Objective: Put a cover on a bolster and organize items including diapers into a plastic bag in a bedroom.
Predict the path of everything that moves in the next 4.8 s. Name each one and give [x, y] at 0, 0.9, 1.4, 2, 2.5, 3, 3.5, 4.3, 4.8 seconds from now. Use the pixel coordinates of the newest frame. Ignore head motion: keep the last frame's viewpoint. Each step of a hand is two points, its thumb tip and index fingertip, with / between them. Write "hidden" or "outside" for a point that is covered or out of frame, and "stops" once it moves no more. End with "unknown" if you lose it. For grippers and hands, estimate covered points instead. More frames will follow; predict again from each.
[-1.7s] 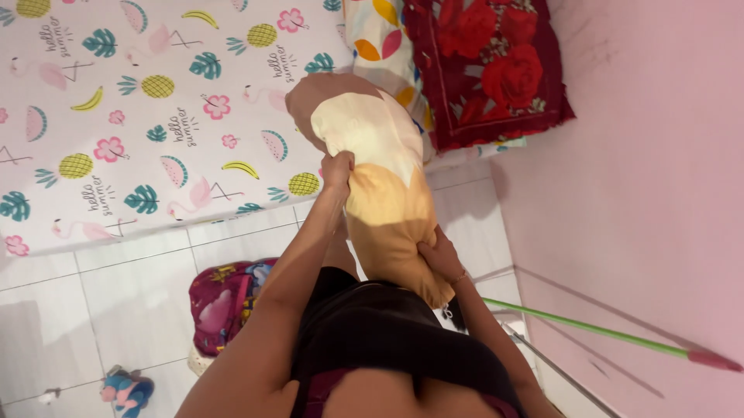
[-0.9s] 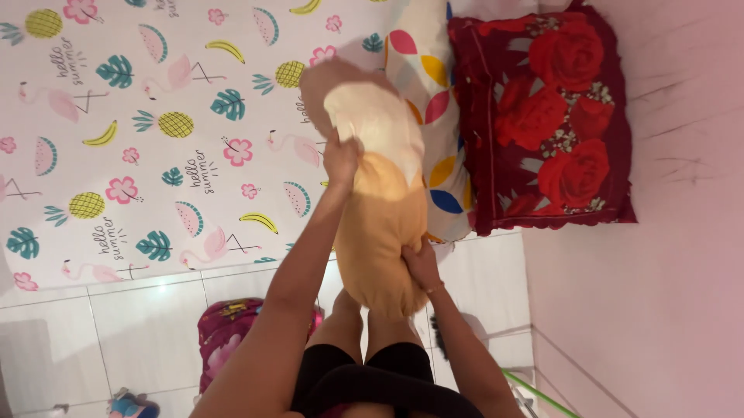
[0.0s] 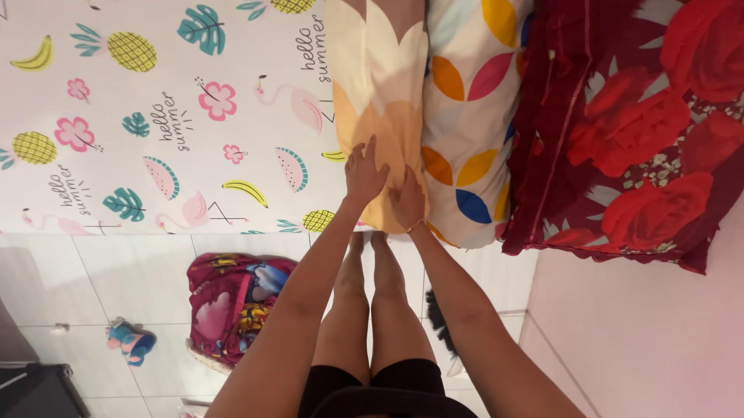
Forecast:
orange, cream and brown bolster: [377, 93] [379, 113] [376, 115] [377, 111] [385, 115] [368, 114] stops
left hand: [387, 167]/[372, 135] [405, 178]/[392, 143] [405, 179]/[383, 143] [408, 187]/[390, 145] [406, 187]/[398, 144] [405, 191]/[390, 147] [408, 196]/[390, 151] [401, 167]/[382, 128] [399, 149]/[378, 111]
right hand: [390, 189]/[409, 164] [423, 206]/[421, 203] [417, 114]/[426, 116] [417, 31]/[422, 37] [407, 75]/[421, 48] [387, 124]/[399, 99] [387, 124]/[396, 97] [392, 118]/[409, 92] [375, 96]/[391, 65]

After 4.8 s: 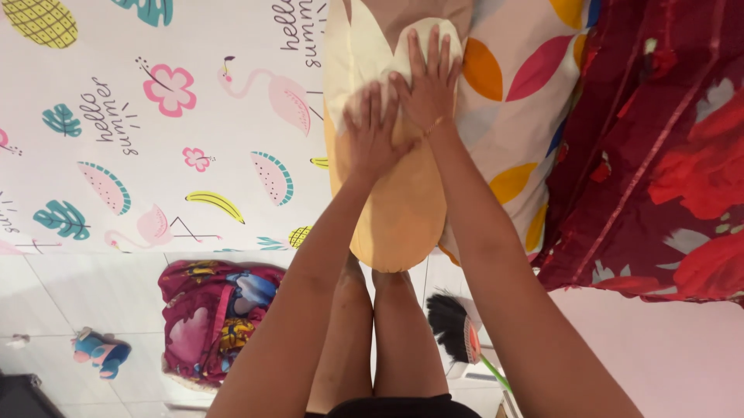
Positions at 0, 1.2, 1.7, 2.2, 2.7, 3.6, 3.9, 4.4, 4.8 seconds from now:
left hand: [418, 142]/[393, 93] [404, 183]/[389, 131] [382, 226]/[358, 177] [318, 299]/[262, 258] outside outside outside outside outside
right hand: [391, 74]/[413, 32] [406, 161]/[420, 133] [413, 231]/[428, 203] [353, 288]/[363, 256] outside outside outside outside outside

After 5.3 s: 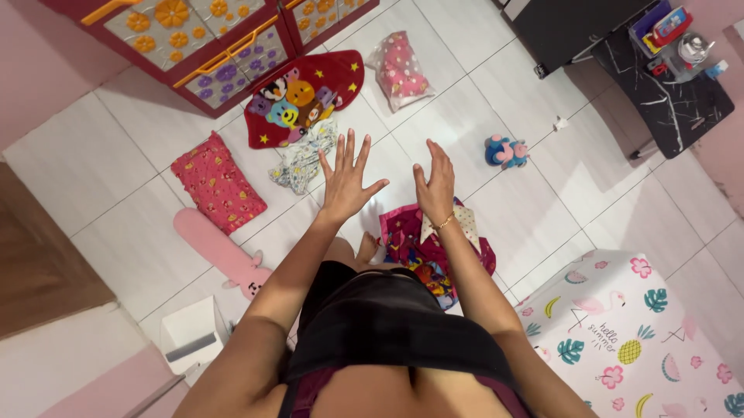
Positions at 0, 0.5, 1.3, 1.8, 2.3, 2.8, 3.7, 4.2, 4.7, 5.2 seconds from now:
translucent daisy-print plastic bag: [400, 72] [400, 72] [400, 72] [400, 72] [400, 72] [401, 74] [427, 35] outside outside outside
small pink patterned bolster: [401, 70] [401, 70] [401, 70] [401, 70] [401, 70] [401, 66] [431, 25] outside outside outside
left hand: [389, 183]/[367, 136] [390, 113]/[371, 62] [405, 12]/outside outside outside [408, 34]/[408, 6] [418, 23]/[409, 1] outside outside outside
right hand: [416, 166]/[431, 140] [425, 96]/[446, 73] [439, 11]/outside outside [430, 30]/[441, 25] [409, 63]/[417, 59] [436, 41]/[435, 44] outside outside outside

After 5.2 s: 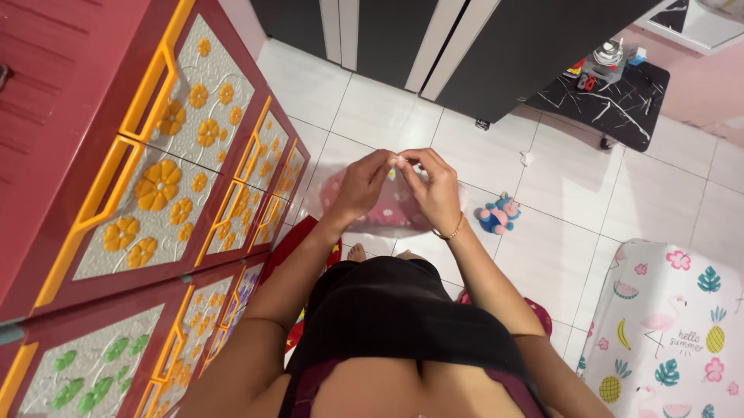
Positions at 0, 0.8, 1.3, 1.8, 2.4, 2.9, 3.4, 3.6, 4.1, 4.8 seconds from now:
translucent daisy-print plastic bag: [393, 202] [444, 191] [462, 197] [454, 193] [474, 172] [472, 198] [446, 206] [453, 213] [465, 205] [482, 209]
small pink patterned bolster: [389, 204] [448, 194] [465, 200] [457, 197] [484, 173] [495, 205] [486, 205] [477, 189] [480, 156] [357, 164]
left hand: [396, 160]/[400, 161] [439, 160]/[442, 160] [419, 155]/[421, 156] [388, 149]/[393, 152] [383, 145]/[383, 130] [491, 220]/[504, 171] [482, 204]/[487, 178] [467, 187]/[469, 163] [427, 138]/[433, 127] [252, 155]/[270, 120]
right hand: [399, 163]/[401, 154] [492, 188]/[494, 185] [514, 190]/[517, 187] [530, 188]/[533, 186] [550, 172]/[551, 168] [537, 180]/[539, 177] [515, 184]/[509, 182] [521, 172]/[516, 179] [513, 177]/[505, 178] [527, 184]/[522, 184]

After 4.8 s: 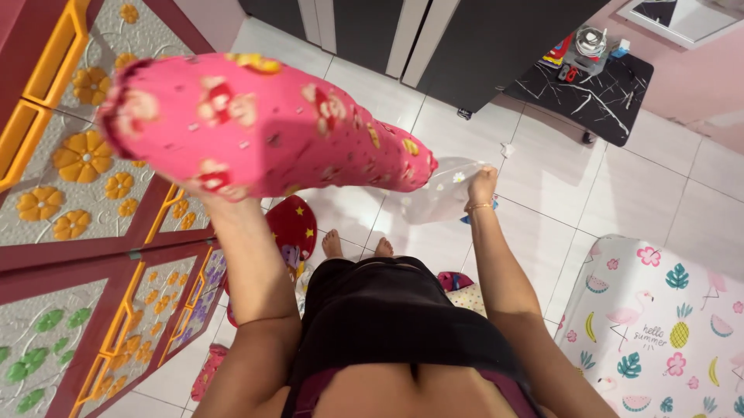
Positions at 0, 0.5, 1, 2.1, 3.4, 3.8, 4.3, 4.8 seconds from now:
translucent daisy-print plastic bag: [442, 192] [446, 106] [393, 174] [403, 143] [431, 108] [452, 110] [507, 171] [619, 257]
small pink patterned bolster: [273, 130] [346, 175] [351, 196] [382, 216] [344, 154] [351, 166] [403, 171] [537, 206]
white diaper: hidden hidden hidden hidden [625, 108] [587, 210] [531, 263] [645, 350]
left hand: [150, 112]/[170, 77] [313, 105]/[344, 129] [365, 146]/[362, 155] [418, 180]/[405, 189] [317, 85]/[325, 86] [336, 88]/[346, 93] [417, 103]/[427, 119] [588, 166]/[574, 179]
right hand: [486, 167]/[482, 167] [512, 130]/[506, 128] [448, 175]/[446, 181] [385, 156]/[389, 147] [646, 121]/[647, 79] [651, 164]/[637, 138] [586, 227]/[577, 224] [718, 328]/[724, 314]

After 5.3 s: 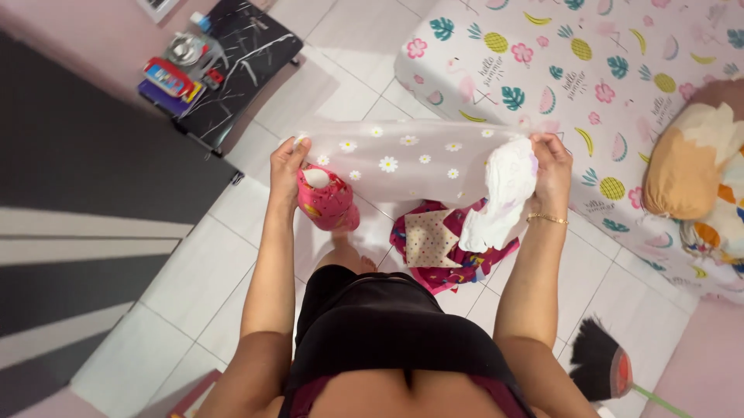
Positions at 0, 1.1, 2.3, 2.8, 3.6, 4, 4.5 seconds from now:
translucent daisy-print plastic bag: [413, 160] outside outside outside outside outside outside
small pink patterned bolster: [327, 200] [412, 98] [495, 16] outside stops
white diaper: [502, 194] [472, 37] outside outside outside outside outside
left hand: [305, 139]/[304, 152] [477, 2]/[482, 7] outside outside outside outside outside
right hand: [533, 140]/[533, 139] outside outside outside outside outside outside

